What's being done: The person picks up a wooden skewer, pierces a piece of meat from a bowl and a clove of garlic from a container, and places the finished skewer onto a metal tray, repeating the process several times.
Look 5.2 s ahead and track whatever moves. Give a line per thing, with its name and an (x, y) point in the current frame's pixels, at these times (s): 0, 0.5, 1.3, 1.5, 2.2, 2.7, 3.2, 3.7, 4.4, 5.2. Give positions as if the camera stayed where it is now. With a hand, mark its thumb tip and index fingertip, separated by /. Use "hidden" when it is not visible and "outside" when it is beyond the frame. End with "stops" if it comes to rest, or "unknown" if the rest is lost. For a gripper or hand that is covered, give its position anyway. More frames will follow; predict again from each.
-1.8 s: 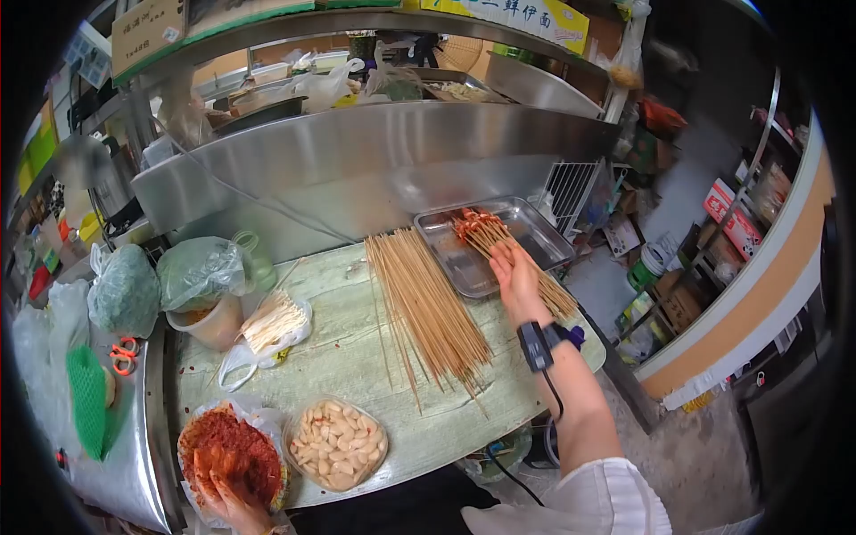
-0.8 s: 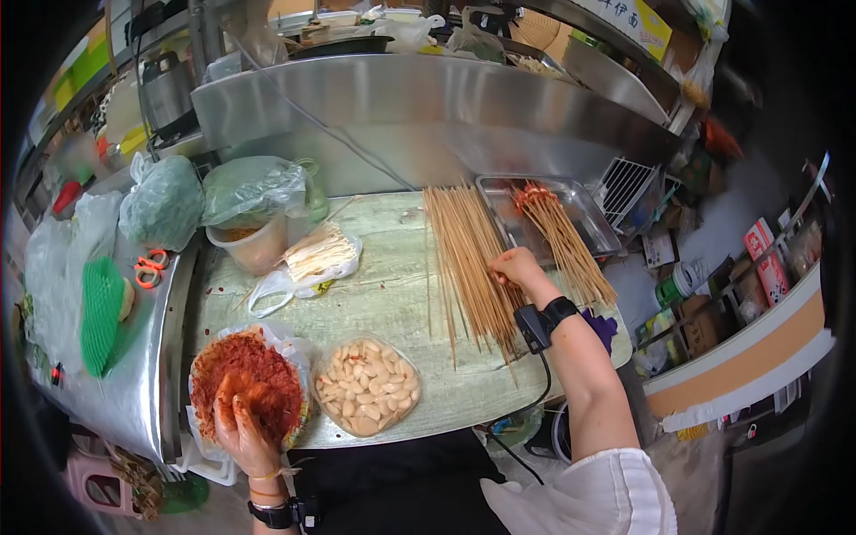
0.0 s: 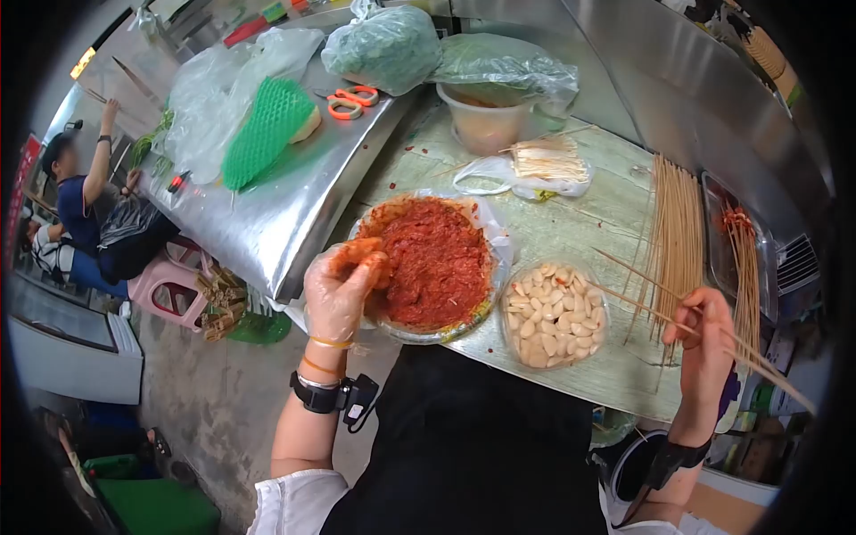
pair of wooden skewers: (709, 334) (684, 364) (680, 356) (686, 354) (691, 353) (713, 355) (720, 364) (695, 334) (669, 365) (640, 393)
piece of marinated meat: hidden hidden hidden (375, 244) (390, 250) (426, 258) (466, 276) (491, 291) (485, 287) (482, 284)
left hand: (364, 255)/(368, 239) (412, 290)/(408, 286) (391, 264)/(384, 256) (385, 248)/(378, 243) (393, 230)/(401, 230) (442, 259)/(451, 252) (467, 274)/(474, 263) (481, 285)/(495, 271) (470, 275)/(484, 258) (465, 272)/(477, 252)
right hand: (712, 303)/(692, 303) (679, 334)/(662, 337) (688, 329)/(665, 336) (692, 329)/(669, 336) (681, 323)/(658, 329) (695, 319)/(670, 325) (681, 327)/(661, 341) (711, 307)/(680, 320) (674, 344)/(636, 345) (631, 383)/(603, 361)

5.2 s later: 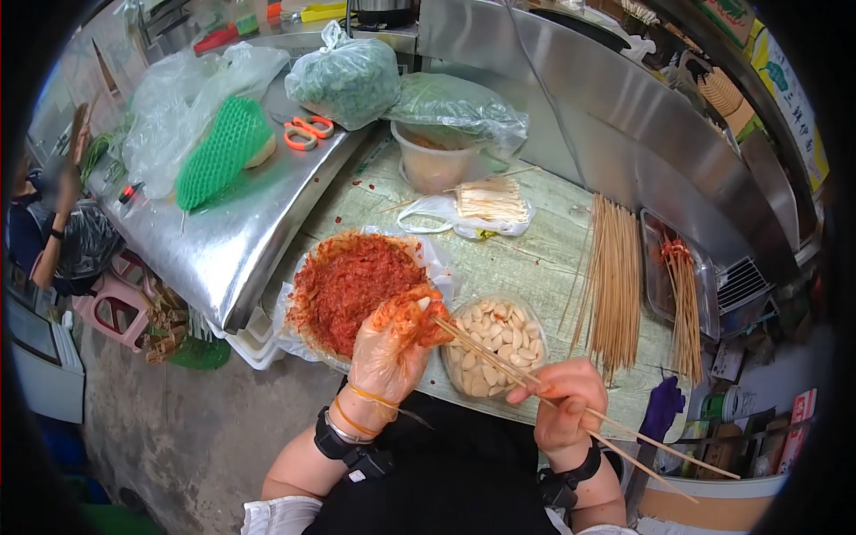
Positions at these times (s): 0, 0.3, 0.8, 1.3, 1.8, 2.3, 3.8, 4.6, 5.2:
pair of wooden skewers: (582, 413) (574, 415) (529, 429) (497, 426) (496, 419) (488, 428) (691, 313) hidden hidden
piece of marinated meat: (428, 321) (424, 321) (408, 311) (403, 307) (388, 301) (396, 306) (682, 215) hidden hidden
peeled garlic clove: (423, 304) (420, 303) (401, 293) hidden hidden hidden hidden hidden hidden
left hand: (412, 309)/(423, 291) (409, 312)/(420, 292) (395, 305)/(399, 285) (397, 304)/(403, 289) (382, 300)/(385, 284) (388, 303)/(393, 287) (363, 296)/(353, 264) (382, 298)/(374, 269) (288, 274)/(287, 248)
right hand: (572, 405)/(545, 388) (558, 406)/(534, 388) (464, 385)/(474, 357) (431, 367)/(440, 328) (463, 384)/(450, 366) (448, 372)/(441, 351) (697, 310)/(694, 295) (618, 292)/(621, 299) (693, 301)/(686, 295)

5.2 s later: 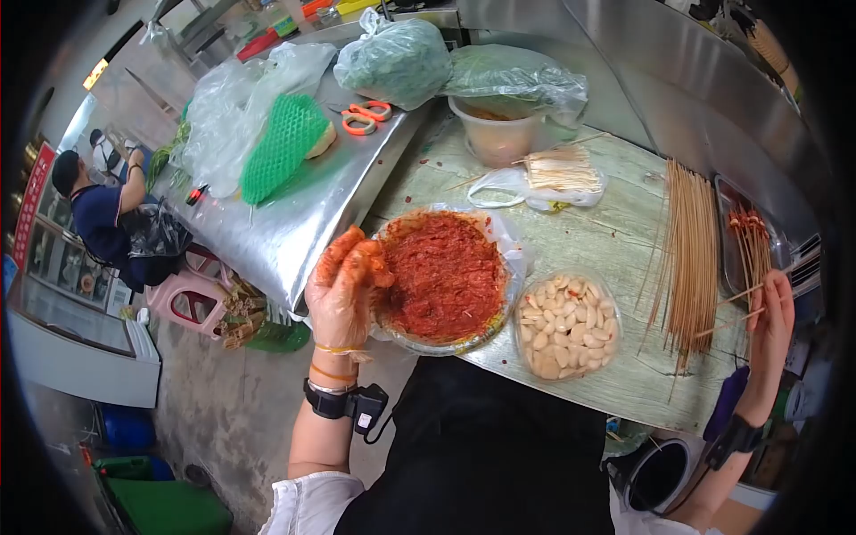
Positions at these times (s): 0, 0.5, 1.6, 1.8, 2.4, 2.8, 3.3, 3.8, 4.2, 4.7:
pair of wooden skewers: (756, 297) (698, 342) (693, 351) (694, 351) (694, 352) (692, 350) (701, 359) (715, 352) (668, 315) (703, 341)
piece of marinated meat: hidden hidden (386, 262) (395, 265) (401, 260) (384, 263) (410, 265) (419, 260) (440, 272) (438, 259)
left hand: (351, 257)/(350, 232) (425, 286)/(414, 285) (390, 257)/(391, 266) (396, 249)/(396, 262) (410, 264)/(395, 255) (387, 255)/(395, 253) (426, 268)/(433, 237) (437, 269)/(433, 233) (423, 258)/(439, 250) (445, 263)/(450, 245)
right hand: (767, 282)/(761, 275) (709, 330)/(701, 324) (694, 338)/(682, 332) (692, 337)/(680, 331) (690, 337)/(678, 332) (689, 337)/(678, 332) (703, 340)/(684, 340) (701, 324)/(679, 327) (659, 288)/(628, 293) (694, 306)/(664, 311)

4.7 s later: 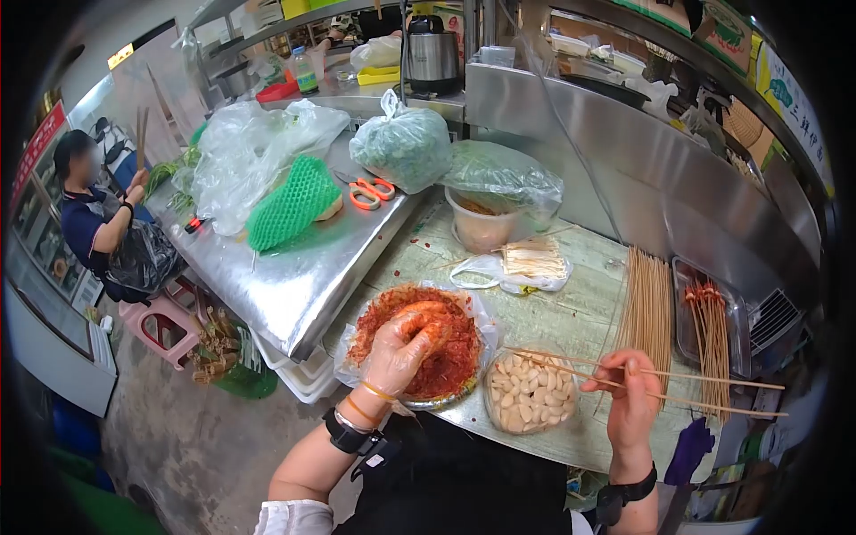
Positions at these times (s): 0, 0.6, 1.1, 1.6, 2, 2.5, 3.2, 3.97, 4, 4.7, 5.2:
pair of wooden skewers: (645, 384) (664, 400) (670, 399) (641, 366) (666, 389) (674, 393) (646, 391) (618, 432) (616, 432) (571, 449) (528, 442)
piece of marinated meat: (431, 325) (450, 333) (456, 343) (464, 349) (454, 355) (459, 357) (490, 379) (476, 355) (476, 354) (476, 353) (459, 342)
peeled garlic clove: hidden hidden hidden hidden hidden hidden (501, 371) (468, 343) (469, 343) hidden hidden
left hand: (436, 328)/(441, 315) (439, 330)/(452, 323) (448, 334)/(460, 322) (464, 349)/(468, 323) (455, 346)/(457, 334) (460, 352)/(466, 338) (473, 359)/(497, 349) (454, 344)/(474, 330) (452, 342)/(474, 330) (456, 347)/(473, 330) (443, 341)/(455, 322)
right hand: (635, 359)/(611, 365) (642, 377)/(621, 386) (641, 376)/(619, 387) (633, 343)/(608, 352) (647, 363)/(622, 375) (609, 375)/(592, 392) (631, 368)/(598, 381) (601, 405)/(575, 403) (595, 410)/(572, 405) (541, 424)/(531, 408) (495, 418)/(496, 405)

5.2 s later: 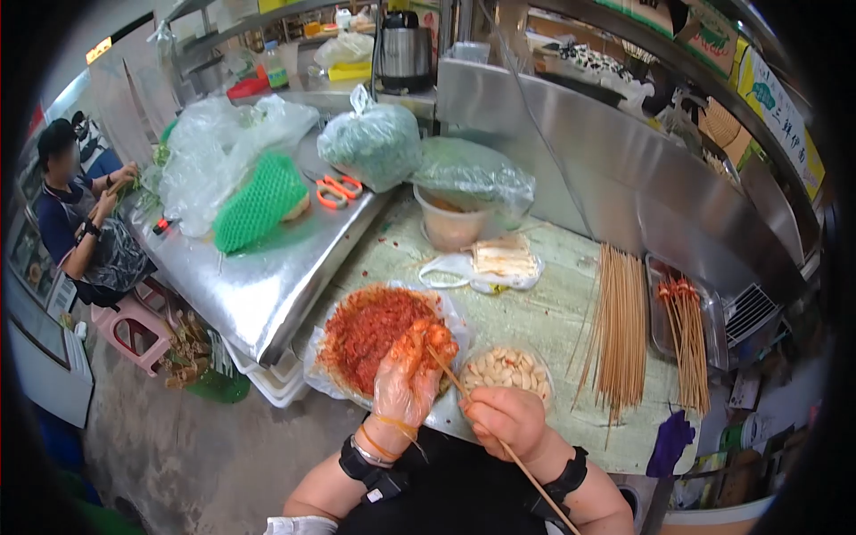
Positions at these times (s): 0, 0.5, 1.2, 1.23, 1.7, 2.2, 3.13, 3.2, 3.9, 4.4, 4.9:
pair of wooden skewers: (506, 445) (503, 452) (472, 435) (470, 436) (469, 456) (533, 393) (683, 351) hidden hidden hidden hidden
pair of wooden skewers: hidden hidden hidden hidden hidden hidden hidden hidden hidden (660, 330) (614, 401)
piece of marinated meat: (431, 344) (407, 338) (408, 339) (408, 339) (420, 340) (405, 332) (676, 293) hidden hidden hidden hidden
left hand: (413, 344)/(425, 324) (411, 350)/(410, 325) (393, 341)/(396, 326) (393, 341)/(397, 326) (400, 347)/(406, 330) (404, 349)/(393, 314) (366, 341)/(368, 316) (374, 340)/(376, 315) (387, 346)/(388, 319) (395, 344)/(394, 319) (319, 331)/(317, 307)
right hand: (471, 423)/(471, 410) (451, 409)/(452, 399) (431, 409)/(430, 399) (430, 409)/(429, 399) (422, 400)/(418, 390) (524, 390)/(511, 385) (676, 325)/(668, 320) (662, 324)/(654, 322) (631, 336)/(633, 348) (662, 326)/(654, 330) (628, 383)/(608, 388)

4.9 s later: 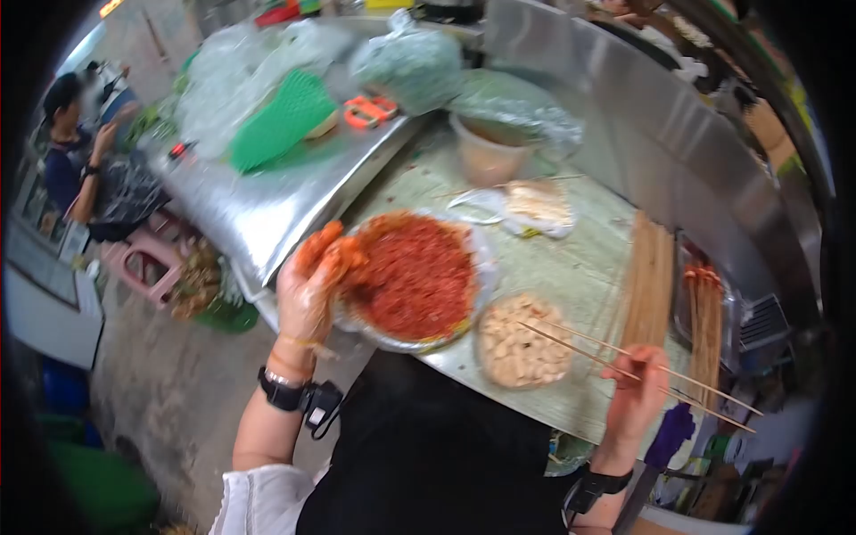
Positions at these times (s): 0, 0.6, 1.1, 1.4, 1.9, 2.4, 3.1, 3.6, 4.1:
pair of wooden skewers: (642, 374) (638, 373) (633, 372) (645, 377) (672, 371) (685, 386) (609, 385) (619, 391) (616, 388)
piece of marinated meat: hidden hidden (383, 257) (408, 267) (434, 268) (456, 289) (485, 311) (472, 307) (475, 306)
peeled garlic clove: hidden hidden hidden hidden hidden hidden (498, 294) (474, 291) (473, 291)
left hand: (334, 252)/(335, 227) (380, 279)/(371, 279) (387, 243)/(396, 258) (409, 266)/(418, 259) (439, 272)/(447, 261) (448, 283)/(455, 274) (461, 291)/(487, 286) (453, 295)/(475, 282) (457, 293)/(474, 280)
right hand: (659, 357)/(638, 358) (659, 360)/(639, 363) (651, 359)/(631, 364) (659, 365)/(637, 365) (651, 343)/(626, 347) (637, 345)/(616, 355) (598, 369)/(582, 364) (612, 371)/(587, 367) (604, 369)/(578, 361)

